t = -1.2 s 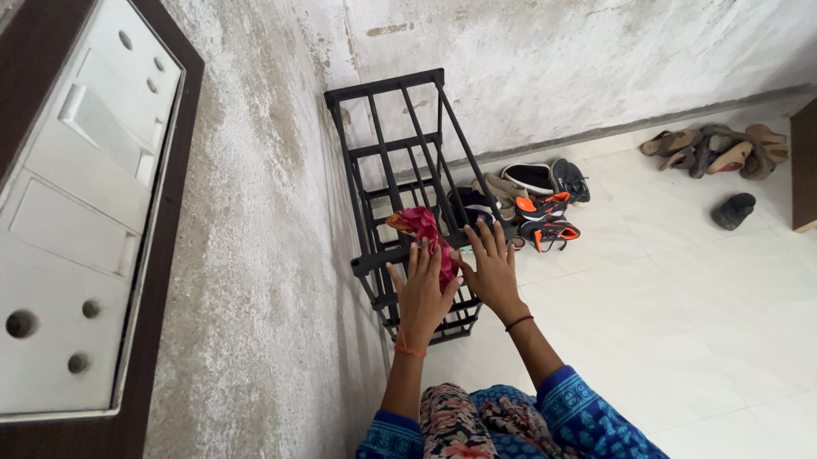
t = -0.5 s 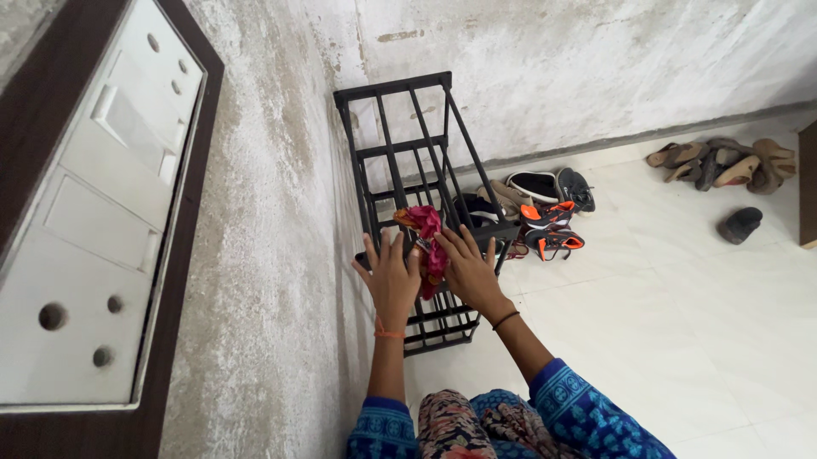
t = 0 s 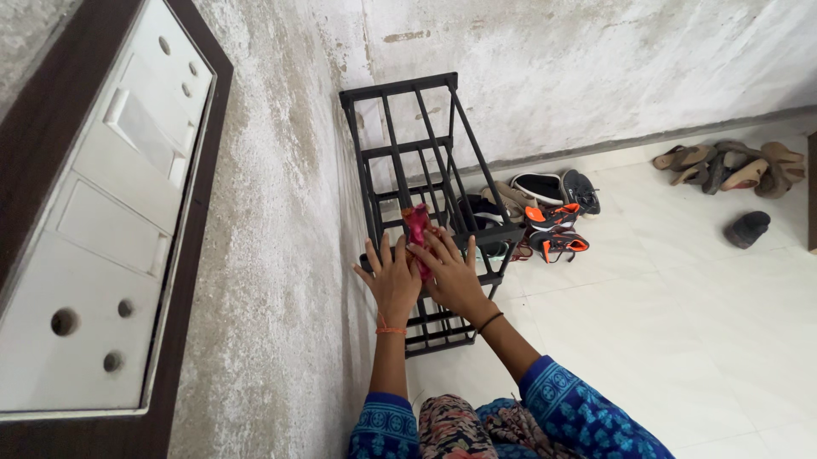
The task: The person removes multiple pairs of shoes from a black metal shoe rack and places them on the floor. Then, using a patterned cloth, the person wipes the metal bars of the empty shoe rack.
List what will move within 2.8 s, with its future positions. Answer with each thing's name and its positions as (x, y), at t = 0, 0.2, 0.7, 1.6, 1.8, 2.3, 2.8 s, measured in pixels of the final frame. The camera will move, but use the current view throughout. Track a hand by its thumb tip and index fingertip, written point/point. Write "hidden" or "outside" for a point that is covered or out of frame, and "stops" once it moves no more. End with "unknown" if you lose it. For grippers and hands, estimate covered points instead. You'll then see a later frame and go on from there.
pink and orange patterned cloth: (419, 235) (433, 238) (481, 236) (495, 222) (470, 228) (475, 229) (491, 229)
right hand: (430, 277)/(415, 245) (442, 269)/(432, 240) (487, 254)/(492, 226) (476, 241)/(468, 225) (443, 254)/(452, 227) (471, 255)/(460, 230) (486, 258)/(473, 228)

